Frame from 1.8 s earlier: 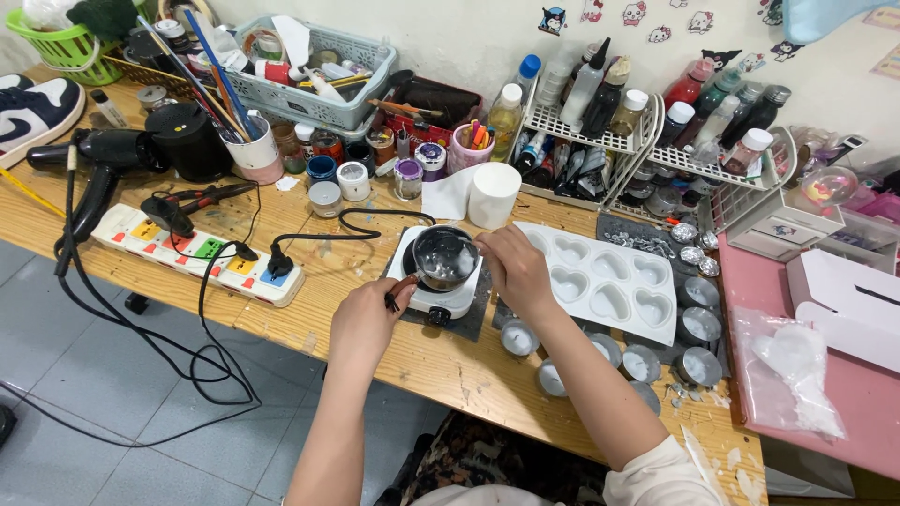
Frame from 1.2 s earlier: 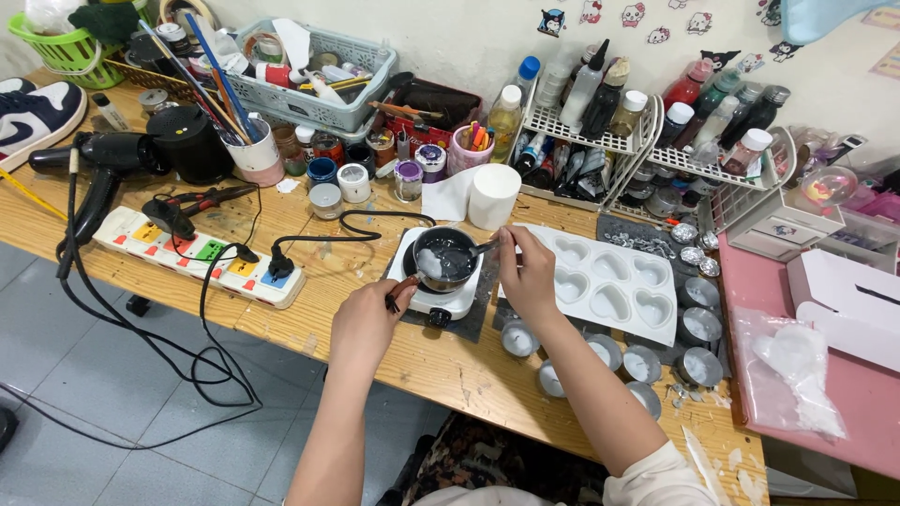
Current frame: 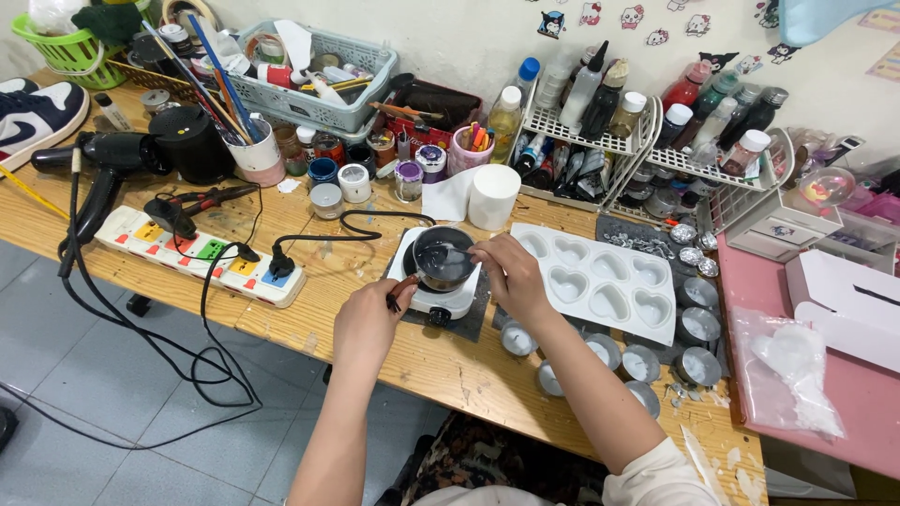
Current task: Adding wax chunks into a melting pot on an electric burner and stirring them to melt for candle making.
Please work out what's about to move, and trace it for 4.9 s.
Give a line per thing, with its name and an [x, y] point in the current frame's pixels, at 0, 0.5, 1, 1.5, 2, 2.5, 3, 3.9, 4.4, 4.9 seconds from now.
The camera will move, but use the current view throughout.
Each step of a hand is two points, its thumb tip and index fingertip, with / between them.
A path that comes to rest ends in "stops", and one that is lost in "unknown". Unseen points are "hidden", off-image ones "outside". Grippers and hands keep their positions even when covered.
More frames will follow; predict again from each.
metal spoon: [465, 252] [472, 245] [465, 246] [472, 238] [477, 249] [478, 232] [479, 244] [478, 247] [484, 235] [478, 252]
right hand: [476, 253]/[475, 248] [488, 245]/[489, 241] [483, 240]/[480, 239] [499, 236]/[496, 233] [508, 227]/[502, 230] [515, 222]/[505, 222] [503, 232]/[496, 233] [505, 234]/[496, 237] [528, 222]/[516, 224] [498, 242]/[494, 240]

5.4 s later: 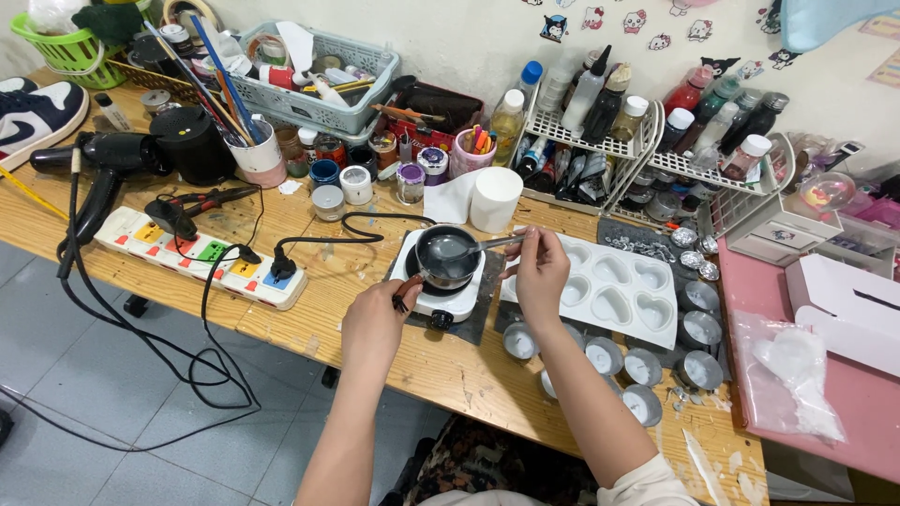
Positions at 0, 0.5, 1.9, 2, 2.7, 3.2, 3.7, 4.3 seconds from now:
metal spoon: [485, 245] [481, 261] [477, 259] [481, 253] [481, 263] [486, 241] stops
right hand: [528, 231]/[515, 233] [496, 250]/[494, 250] [517, 241]/[504, 248] [525, 238]/[510, 243] [502, 251]/[497, 250] [529, 232]/[517, 233] [501, 245]/[501, 239] [539, 229]/[525, 230]

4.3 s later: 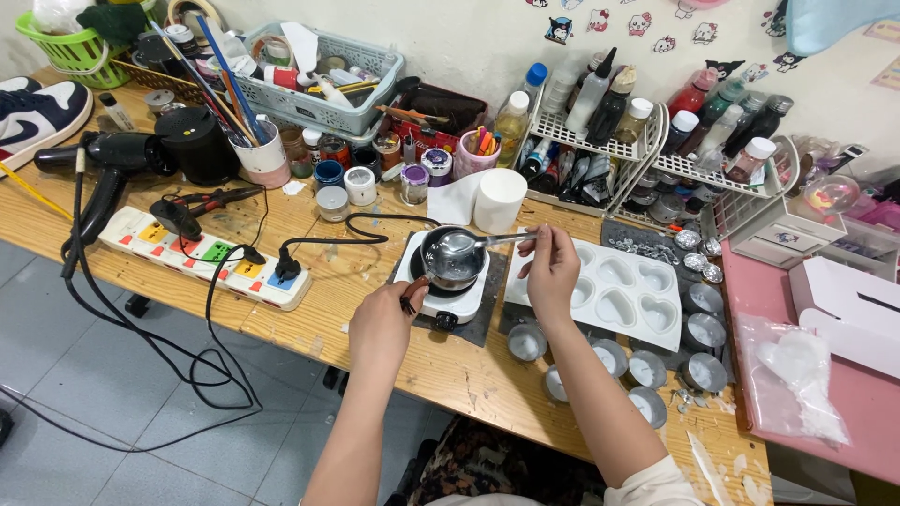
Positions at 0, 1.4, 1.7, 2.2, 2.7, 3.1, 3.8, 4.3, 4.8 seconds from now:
right hand: [542, 230]/[528, 231] [523, 240]/[519, 236] [508, 240]/[503, 238] [542, 227]/[528, 229] [508, 242]/[507, 239] [528, 232]/[514, 238] [501, 254]/[499, 252] stops

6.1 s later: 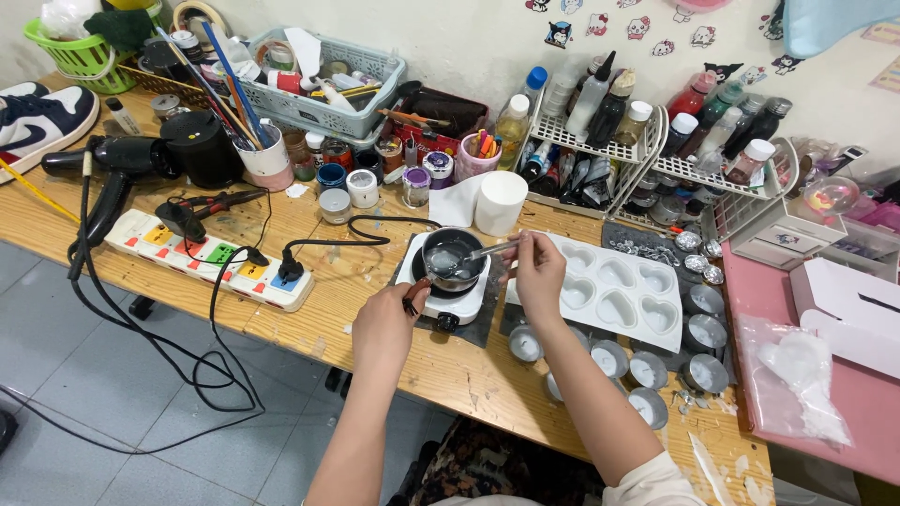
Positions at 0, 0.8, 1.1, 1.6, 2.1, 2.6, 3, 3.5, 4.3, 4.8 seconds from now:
right hand: [523, 234]/[510, 239] [508, 244]/[504, 240] [524, 234]/[511, 237] [530, 237]/[523, 237] [495, 252]/[496, 248] [503, 248]/[502, 243] [495, 251]/[492, 248] [497, 248]/[499, 244] [507, 240]/[500, 237] [544, 231]/[527, 232]

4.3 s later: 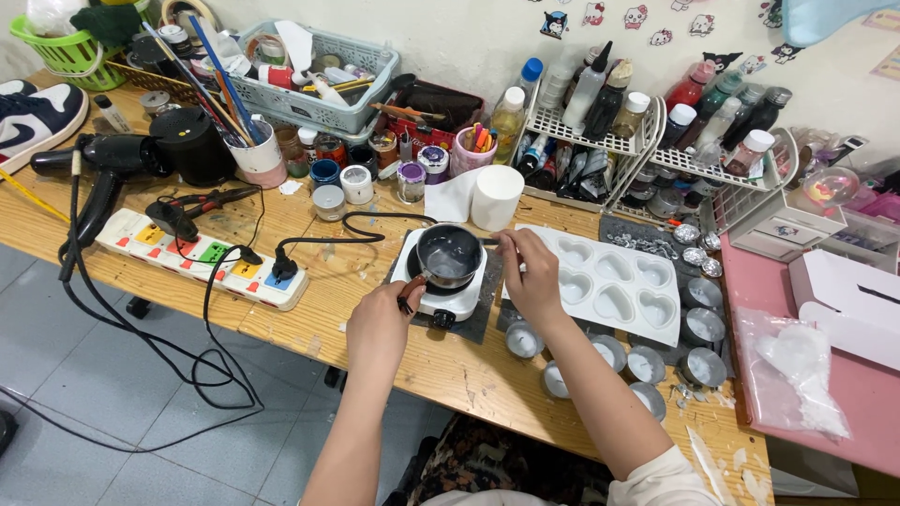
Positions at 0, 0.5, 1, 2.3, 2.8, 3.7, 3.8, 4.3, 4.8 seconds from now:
right hand: [504, 237]/[497, 234] [542, 228]/[525, 229] [507, 234]/[498, 234] [523, 231]/[507, 239] [524, 230]/[516, 230] [536, 221]/[521, 224] [537, 222]/[522, 225] [504, 232]/[497, 234] [542, 220]/[526, 223]

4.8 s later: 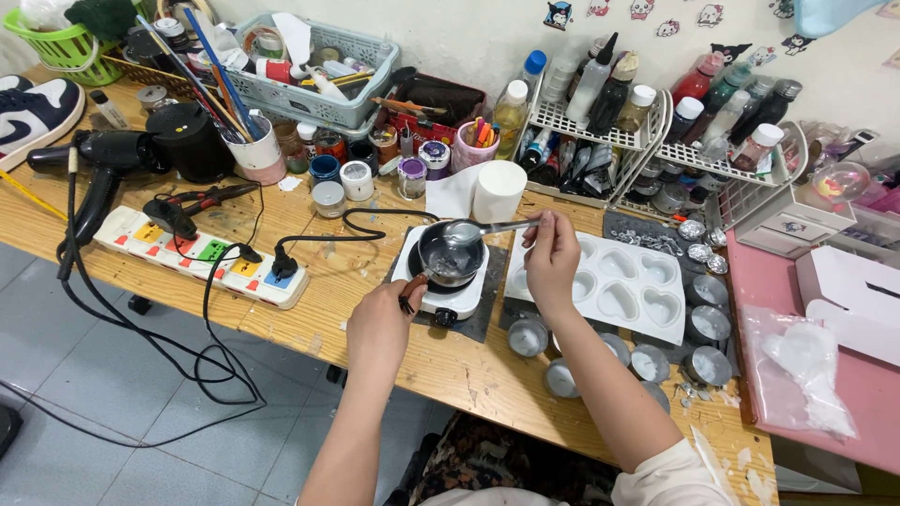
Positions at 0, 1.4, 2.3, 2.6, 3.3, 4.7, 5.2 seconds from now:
metal spoon: [492, 228] [484, 244] [486, 237] [483, 249] [484, 239] [491, 235] [486, 244]
right hand: [544, 217]/[527, 220] [502, 249]/[499, 248] [502, 243]/[499, 238] [509, 236]/[499, 238] [504, 242]/[500, 238] [520, 238]/[514, 235] [535, 230]/[519, 232]

